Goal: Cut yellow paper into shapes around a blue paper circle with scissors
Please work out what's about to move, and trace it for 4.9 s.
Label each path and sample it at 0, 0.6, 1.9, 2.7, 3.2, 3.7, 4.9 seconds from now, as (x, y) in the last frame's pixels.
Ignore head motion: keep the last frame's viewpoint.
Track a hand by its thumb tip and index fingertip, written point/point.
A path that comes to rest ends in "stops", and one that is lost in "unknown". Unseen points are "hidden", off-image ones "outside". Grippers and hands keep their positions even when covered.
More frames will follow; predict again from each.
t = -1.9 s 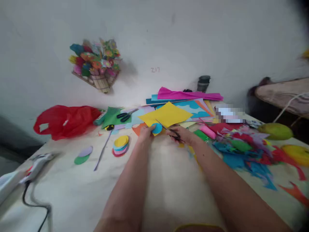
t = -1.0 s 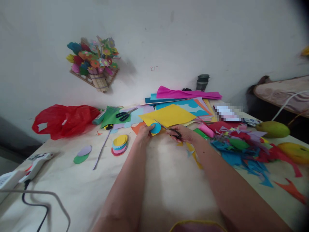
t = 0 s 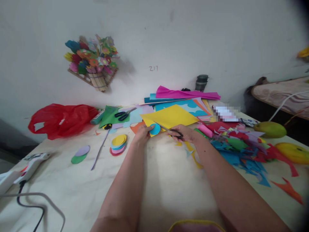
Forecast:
black-handled scissors: (170, 131) (170, 131) (175, 132) (177, 128) stops
left hand: (157, 125)/(154, 123) (157, 125)/(155, 122) (157, 125)/(154, 122) (160, 126)/(158, 124) (161, 129)/(157, 127) (160, 130)/(157, 127) (158, 130)/(156, 129)
right hand: (167, 134)/(169, 137) (165, 133)/(168, 137) (170, 132)/(171, 137) (177, 133)/(178, 129) (174, 135)/(176, 130) (211, 114)/(220, 111) (215, 115)/(224, 111)

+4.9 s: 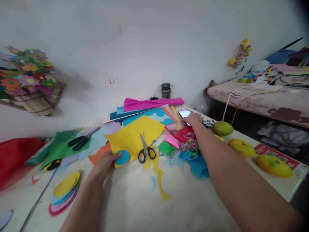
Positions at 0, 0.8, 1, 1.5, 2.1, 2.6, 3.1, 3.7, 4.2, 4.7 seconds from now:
blue paper circle: (122, 157) (124, 157) (124, 157) (124, 157) (124, 155) (125, 155) (125, 152) (124, 151) (123, 152) (119, 153)
black-handled scissors: (145, 149) (145, 149) (145, 149) (145, 149) (145, 149) (145, 149) (145, 149) (145, 149) (143, 149) (133, 143)
left hand: (126, 153)/(124, 151) (127, 153)/(125, 149) (127, 152)/(125, 148) (127, 152)/(126, 146) (126, 152)/(127, 145) (127, 152)/(126, 146) (128, 146)/(125, 149) (126, 146)/(123, 146) (125, 145)/(122, 146) (122, 147)/(118, 147)
right hand: (184, 120)/(190, 115) (162, 115)/(164, 116) (138, 139)/(137, 143) (131, 146)/(133, 151) (128, 150)/(129, 156) (127, 152)/(131, 153) (129, 149)/(130, 151) (147, 148)/(146, 146) (145, 154)/(145, 147) (141, 142)/(137, 140)

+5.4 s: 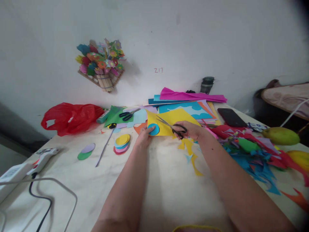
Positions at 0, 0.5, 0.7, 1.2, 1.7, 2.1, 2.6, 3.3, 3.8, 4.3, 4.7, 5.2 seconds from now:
black-handled scissors: (173, 128) (180, 130) (180, 131) (179, 130) (173, 132) (174, 132) (169, 130) stops
right hand: (169, 129)/(175, 132) (175, 132)/(178, 136) (175, 132)/(178, 137) (172, 132)/(176, 137) (167, 136)/(175, 140) (167, 135)/(174, 139) (163, 133)/(171, 137) (163, 131)/(172, 135) (165, 133)/(172, 136) (164, 132)/(171, 135) (166, 131)/(169, 134) (167, 132)/(170, 135)

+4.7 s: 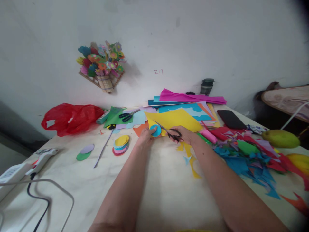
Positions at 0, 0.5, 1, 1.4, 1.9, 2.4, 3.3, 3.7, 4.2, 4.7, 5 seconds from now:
right hand: (165, 132)/(168, 136) (166, 134)/(169, 136) (166, 133)/(168, 136) (166, 134)/(171, 138) (166, 140)/(169, 136) (166, 138)/(170, 136) (165, 135)/(171, 136) stops

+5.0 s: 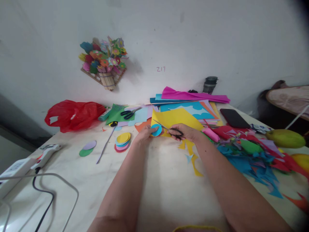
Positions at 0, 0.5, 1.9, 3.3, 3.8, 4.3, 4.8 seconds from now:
blue paper circle: (156, 130) (156, 130) (155, 132) (155, 133) (149, 127) (156, 129) (159, 131)
black-handled scissors: (170, 130) (170, 131) (171, 132) (170, 133) (170, 122) (170, 130) (173, 136)
left hand: (161, 127)/(160, 129) (161, 128)/(159, 130) (159, 130)/(158, 133) (161, 132)/(157, 133) (153, 125)/(150, 127) (161, 127)/(159, 125) (164, 130)/(163, 122)
right hand: (167, 132)/(172, 135) (167, 133)/(172, 135) (167, 136)/(171, 136) (167, 137)/(169, 137) (165, 126)/(166, 127) (172, 135)/(174, 133) (168, 125)/(171, 132)

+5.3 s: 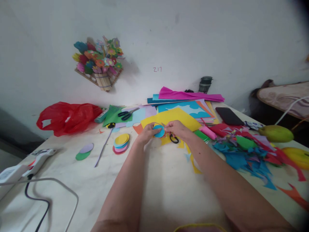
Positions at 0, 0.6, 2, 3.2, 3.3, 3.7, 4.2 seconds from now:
blue paper circle: (159, 131) (159, 131) (159, 124) (153, 125) stops
black-handled scissors: (171, 135) (171, 135) (171, 135) (171, 129) (172, 129) (169, 125) (167, 128)
left hand: (165, 130)/(163, 127) (165, 130)/(163, 128) (162, 121)/(159, 123) (156, 121)/(153, 122) stops
right hand: (162, 130)/(166, 131) (163, 130)/(166, 131) (164, 124)/(165, 128) (175, 133)/(173, 131) (174, 132)/(173, 131) (164, 129)/(168, 129) (161, 130)/(167, 132)

